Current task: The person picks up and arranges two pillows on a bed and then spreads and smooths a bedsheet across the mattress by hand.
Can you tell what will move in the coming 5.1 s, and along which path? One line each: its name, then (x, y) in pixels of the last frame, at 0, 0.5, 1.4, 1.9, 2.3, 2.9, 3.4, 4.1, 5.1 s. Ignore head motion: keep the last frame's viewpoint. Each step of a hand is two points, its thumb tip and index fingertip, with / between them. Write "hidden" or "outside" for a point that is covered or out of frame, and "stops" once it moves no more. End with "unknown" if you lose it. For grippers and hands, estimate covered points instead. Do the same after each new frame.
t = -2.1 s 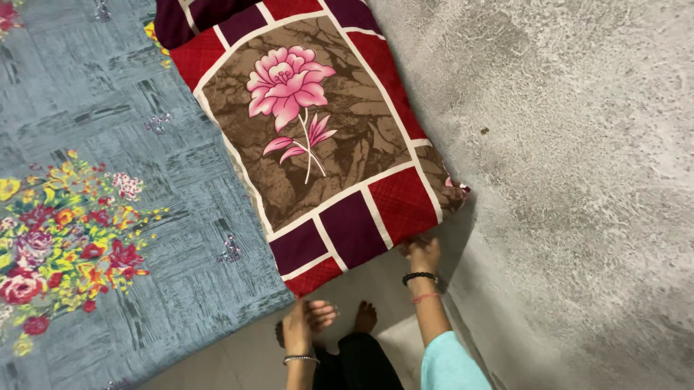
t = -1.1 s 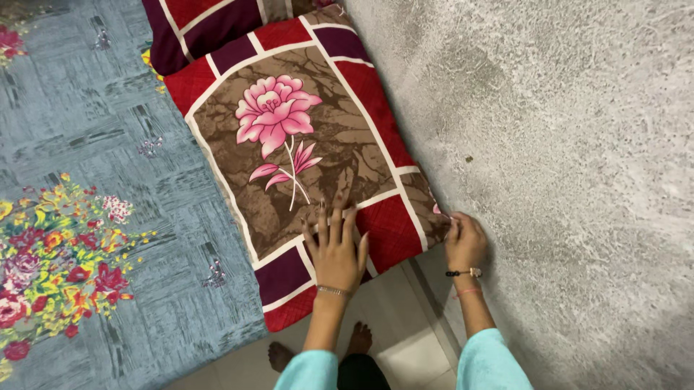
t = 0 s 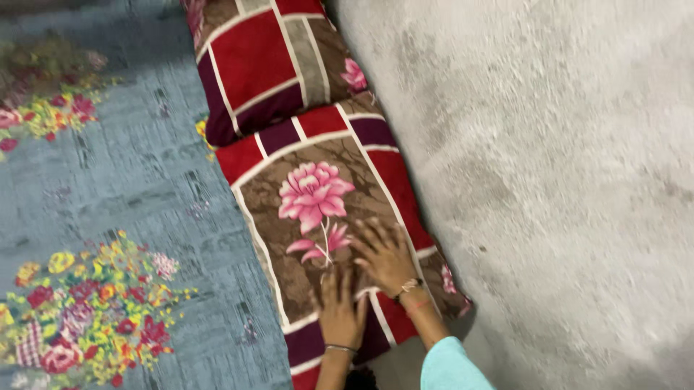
left hand: (367, 295)/(344, 268) (261, 240)/(242, 242) (213, 168)/(201, 165) (262, 181)/(242, 165) (306, 213)/(295, 190) (344, 246)/(338, 220) (283, 323)/(268, 317) (298, 359)/(287, 367) outside/(335, 361)
right hand: (358, 261)/(352, 237) (337, 203)/(340, 178) (340, 124)/(347, 106) (351, 133)/(355, 116) (321, 174)/(319, 149) (321, 329)/(318, 317) (344, 337)/(339, 310) (454, 288)/(459, 280) (430, 339)/(418, 307)

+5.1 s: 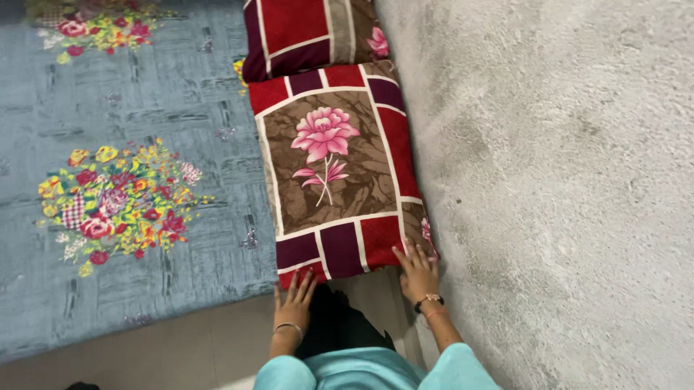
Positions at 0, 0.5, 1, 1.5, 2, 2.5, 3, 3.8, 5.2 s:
left hand: (307, 308)/(316, 276) (262, 315)/(269, 288) (196, 326)/(197, 303) (147, 323)/(144, 295) (123, 274)/(116, 247) (116, 200)/(105, 179) (128, 161)/(85, 133) (139, 164)/(98, 139) (30, 212)/outside
right hand: (400, 276)/(396, 246) (331, 288)/(320, 261) (253, 328)/(257, 286) (206, 298)/(220, 268) (237, 230)/(256, 213) (228, 177)/(238, 156) (145, 194)/(142, 183) (211, 76)/(221, 62) (82, 135)/(93, 112)

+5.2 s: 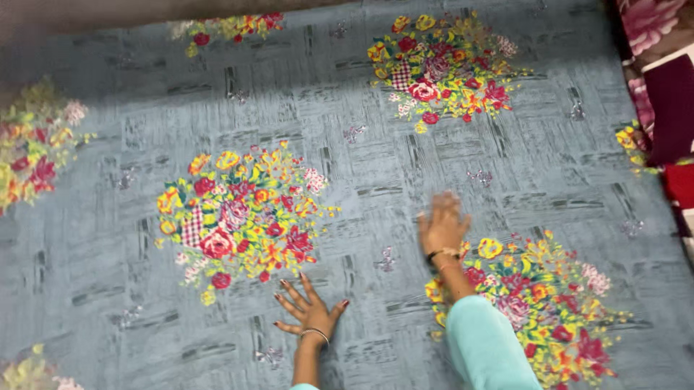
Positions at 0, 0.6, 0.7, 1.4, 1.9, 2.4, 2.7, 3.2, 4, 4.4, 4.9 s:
left hand: (348, 304)/(299, 276) (342, 319)/(288, 276) (338, 319)/(285, 278) outside outside outside outside outside outside (121, 382)/(107, 354) (70, 367)/(45, 347)
right hand: (412, 220)/(431, 195) (463, 298)/(485, 280) (403, 346)/(413, 313) outside outside outside outside outside (259, 355)/(285, 337) outside (132, 352)/(141, 314)

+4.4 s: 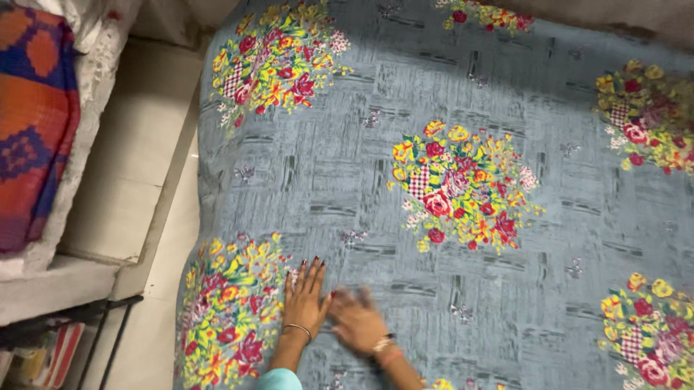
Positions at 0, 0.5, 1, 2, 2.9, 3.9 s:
left hand: (330, 291)/(321, 263) (290, 262)/(275, 237) (259, 261)/(245, 235) outside/(204, 374) outside/(203, 379) (186, 228)/(207, 207)
right hand: (336, 329)/(330, 305) (338, 269)/(358, 241) (404, 247)/(429, 232) outside outside/(250, 373) (231, 231)/(252, 214)

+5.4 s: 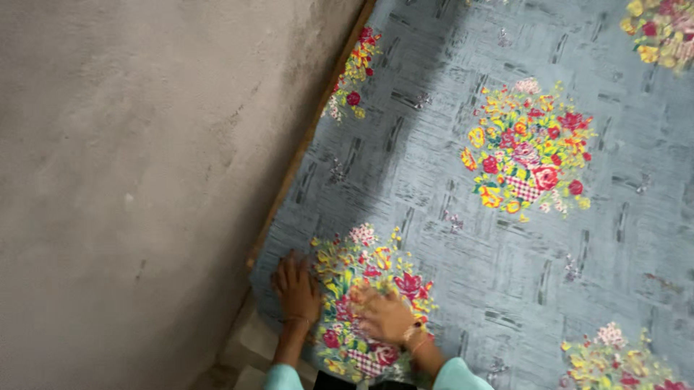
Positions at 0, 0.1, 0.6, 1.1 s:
left hand: (313, 279)/(304, 256) (298, 263)/(285, 242) (257, 256)/(256, 255) (278, 249)/(277, 239)
right hand: (363, 325)/(352, 305) (389, 287)/(385, 264) (324, 299)/(312, 273) (299, 292)/(307, 273)

